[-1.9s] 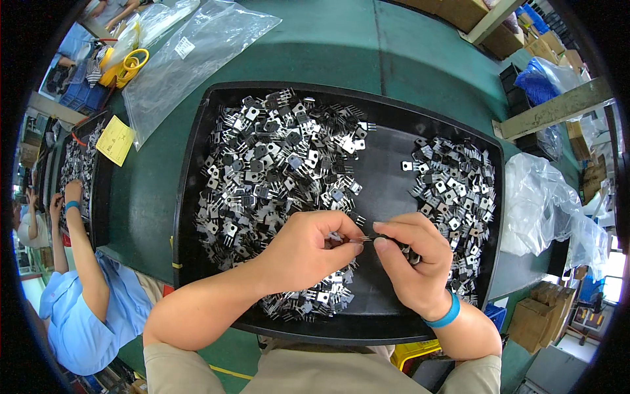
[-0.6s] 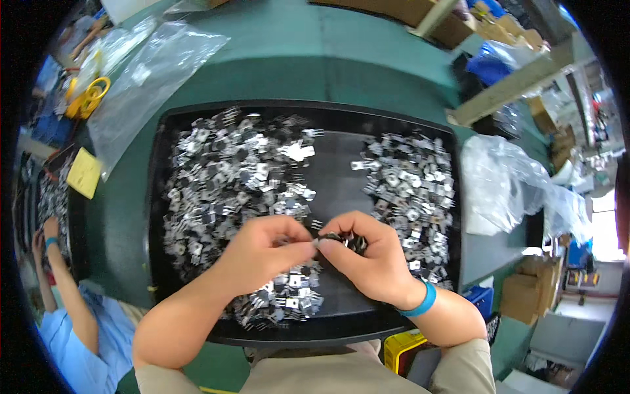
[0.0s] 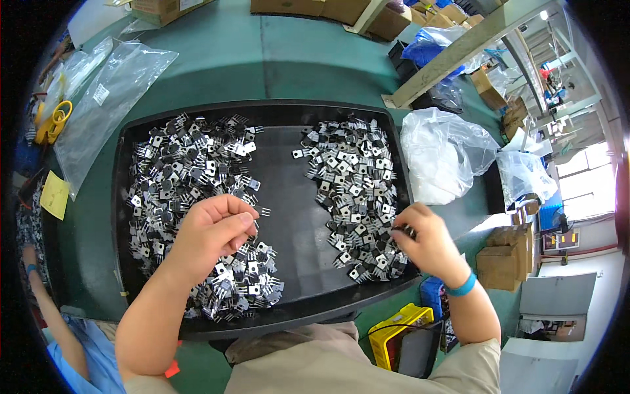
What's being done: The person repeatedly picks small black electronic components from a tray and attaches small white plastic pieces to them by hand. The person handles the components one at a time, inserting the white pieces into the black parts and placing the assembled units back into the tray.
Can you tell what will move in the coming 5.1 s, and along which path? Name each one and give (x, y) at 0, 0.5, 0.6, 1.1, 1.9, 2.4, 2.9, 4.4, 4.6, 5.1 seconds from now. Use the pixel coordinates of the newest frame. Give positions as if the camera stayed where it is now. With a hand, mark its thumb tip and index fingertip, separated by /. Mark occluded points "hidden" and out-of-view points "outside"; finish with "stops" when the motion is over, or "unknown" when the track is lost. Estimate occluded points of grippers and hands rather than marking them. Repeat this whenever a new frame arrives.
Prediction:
black three-pin component: hidden hidden hidden hidden (275, 210) (263, 221) (270, 220) hidden hidden hidden
black three-pin component: hidden hidden hidden hidden hidden hidden hidden (276, 236) (278, 212) (272, 223)
handful of white plastic pieces: hidden (228, 206) (231, 202) (231, 210) (232, 221) (236, 230) hidden hidden (228, 211) (236, 222)
white plastic piece: hidden hidden hidden hidden hidden hidden hidden hidden (247, 214) (256, 229)
left hand: (246, 217)/(252, 217) (234, 209)/(249, 195) (235, 203)/(248, 192) (221, 186)/(230, 177) (255, 224)/(257, 220) (258, 235)/(259, 231) (254, 229)/(254, 227) (239, 209)/(249, 194) (251, 219)/(253, 193) (259, 236)/(265, 202)
right hand: (397, 236)/(399, 223) (417, 239)/(409, 229) (420, 234)/(415, 225) (267, 279)/(261, 260) (283, 217)/(277, 200) (275, 229)/(262, 215) (278, 226)/(269, 209) (273, 243)/(277, 236) (281, 223)/(275, 209) (276, 230)/(268, 218)

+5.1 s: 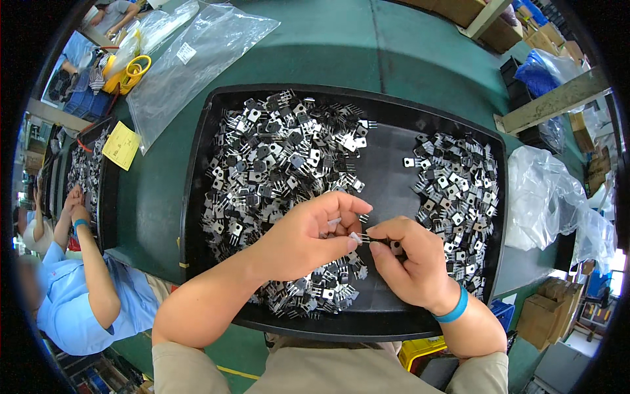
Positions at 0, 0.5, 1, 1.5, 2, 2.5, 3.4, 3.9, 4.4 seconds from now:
black three-pin component: hidden hidden hidden hidden hidden hidden (375, 238) (386, 231) (381, 234)
handful of white plastic pieces: (335, 226) hidden hidden hidden (329, 246) hidden hidden hidden hidden
left hand: (355, 247)/(371, 212) (355, 244)/(357, 240) (354, 241)/(356, 243) (347, 227)/(359, 223) (348, 214)/(359, 234) (340, 208)/(351, 210) (350, 224)/(354, 229) (357, 227)/(363, 237) (355, 236)/(364, 237)
right hand: (377, 246)/(373, 234) (375, 244)/(372, 230) (369, 239)/(371, 238) (361, 284)/(377, 271) (356, 263)/(367, 234) (347, 267)/(344, 260) (363, 252)/(375, 238) (377, 238)/(384, 222) (381, 241)/(382, 231)

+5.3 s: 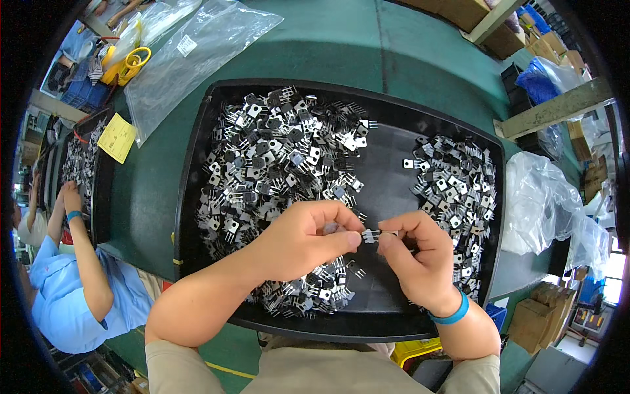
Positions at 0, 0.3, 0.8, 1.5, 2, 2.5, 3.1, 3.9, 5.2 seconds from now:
black three-pin component: hidden hidden hidden hidden (381, 237) (372, 241) (368, 243) hidden hidden
handful of black components: hidden hidden (375, 255) (391, 246) (403, 240) (392, 244) hidden hidden (412, 241)
handful of white plastic pieces: hidden (328, 233) hidden hidden (331, 217) (334, 230) (329, 235) (329, 212) hidden
white plastic piece: hidden hidden hidden hidden (353, 227) (356, 242) (356, 246) hidden hidden
left hand: (358, 239)/(360, 240) (357, 244)/(358, 248) (356, 242)/(355, 243) (346, 217)/(358, 215) (351, 234)/(367, 213) (356, 246)/(370, 224) (355, 248)/(353, 251) (336, 196)/(350, 190) (355, 235)/(362, 232)
right hand: (380, 241)/(381, 232) (377, 244)/(376, 233) (384, 222)/(372, 225) (358, 281)/(362, 268) (378, 245)/(384, 230) (375, 248)/(376, 233) (368, 247)/(367, 234) (337, 258)/(329, 247) (380, 238)/(389, 222)

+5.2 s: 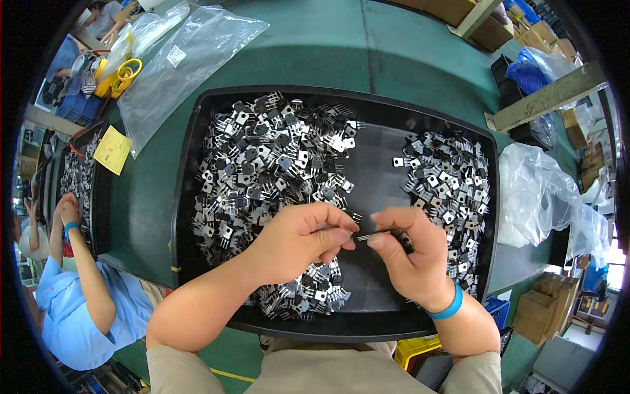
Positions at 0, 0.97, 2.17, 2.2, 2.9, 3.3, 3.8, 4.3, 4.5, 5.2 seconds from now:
black three-pin component: (374, 235) (360, 238) hidden hidden hidden hidden hidden hidden hidden hidden
black three-pin component: hidden hidden (351, 218) (353, 218) (374, 214) (363, 240) (361, 246) (367, 238) (366, 239) (362, 241)
handful of black components: (403, 239) (386, 249) hidden hidden (404, 226) (394, 243) (394, 250) (400, 244) (398, 244) (393, 246)
handful of white plastic pieces: hidden (326, 238) (318, 206) (317, 203) (317, 210) hidden hidden hidden hidden hidden
white plastic piece: hidden hidden hidden hidden (340, 212) (343, 221) (345, 223) (346, 228) (349, 234) (349, 238)
left hand: (346, 235)/(353, 233) (348, 248)/(352, 245) (327, 215)/(338, 204) (324, 212)/(337, 198) (334, 214)/(344, 211) (336, 213)/(344, 218) (339, 216)/(344, 226) (340, 228)/(346, 233) (341, 230)/(347, 236) (344, 235)/(347, 242)
right hand: (370, 237)/(378, 222) (359, 244)/(361, 231) (367, 221)/(367, 215) (363, 224)/(362, 216) (378, 220)/(375, 209) (373, 243)/(367, 230) (374, 247)/(364, 227) (375, 242)/(376, 233) (373, 244)/(375, 235) (371, 244)/(372, 237)

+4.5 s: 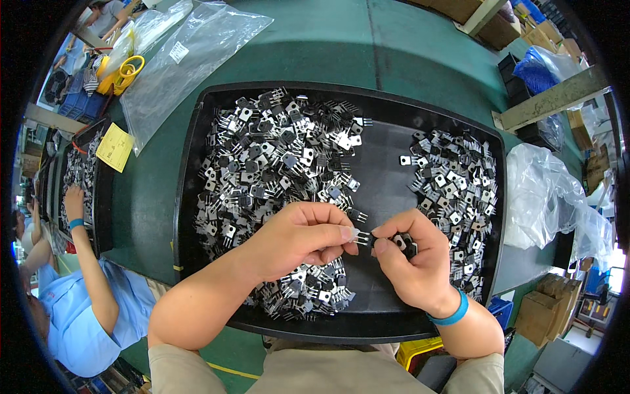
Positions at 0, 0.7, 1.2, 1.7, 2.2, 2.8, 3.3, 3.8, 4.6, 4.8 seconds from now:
black three-pin component: hidden hidden hidden hidden hidden (396, 221) (373, 234) (371, 239) (368, 242) (374, 236)
handful of black components: (405, 245) (400, 248) (400, 244) (394, 230) (404, 228) (417, 226) (401, 249) (400, 254) (391, 257) (401, 249)
white plastic piece: hidden hidden hidden hidden hidden hidden (348, 227) (349, 234) (353, 239) (359, 233)
left hand: (347, 231)/(353, 236) (350, 236)/(353, 242) (347, 229)/(349, 236) (349, 247)/(349, 248) (331, 206)/(342, 197) (340, 218)/(351, 213) (343, 220)/(352, 226) (347, 227)/(355, 234) (350, 232)/(357, 236) (351, 233)/(354, 237)
right hand: (380, 245)/(381, 235) (377, 245)/(378, 238) (375, 245)/(377, 232) (365, 245)/(368, 233) (365, 223)/(363, 210) (384, 227)/(391, 209) (381, 243)/(376, 223) (377, 248)/(373, 230) (373, 250)/(368, 234) (378, 247)/(374, 229)

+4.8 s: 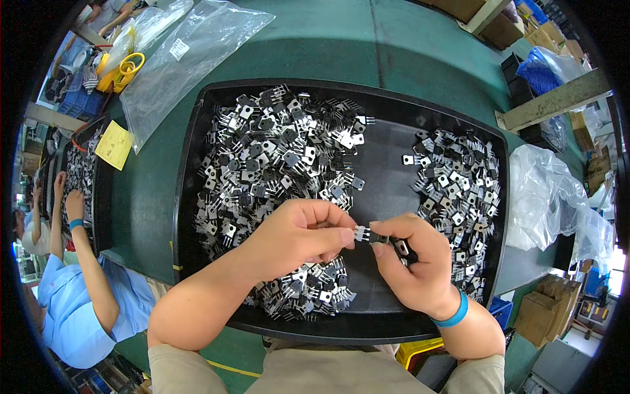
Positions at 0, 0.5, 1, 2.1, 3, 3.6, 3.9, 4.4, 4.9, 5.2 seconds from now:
handful of black components: (404, 250) (391, 241) (472, 222) hidden hidden hidden hidden hidden hidden hidden
handful of white plastic pieces: hidden hidden hidden (271, 194) hidden hidden (255, 222) (269, 229) (278, 238) (248, 215)
left hand: (353, 233)/(356, 237) (353, 250)/(352, 249) (327, 211)/(343, 201) (278, 169)/(294, 158) (296, 205)/(306, 217) (280, 218)/(290, 211) (261, 205)/(273, 207) (278, 211)/(290, 215) (285, 206)/(296, 228) (256, 180)/(267, 202)
right hand: (380, 248)/(376, 230) (363, 251)/(366, 241) (459, 224)/(463, 216) (324, 231)/(328, 215) (296, 236)/(304, 220) (323, 217)/(331, 209) (324, 247)/(326, 238) (333, 247)/(338, 249) (301, 236)/(306, 228) (321, 239)/(321, 230)

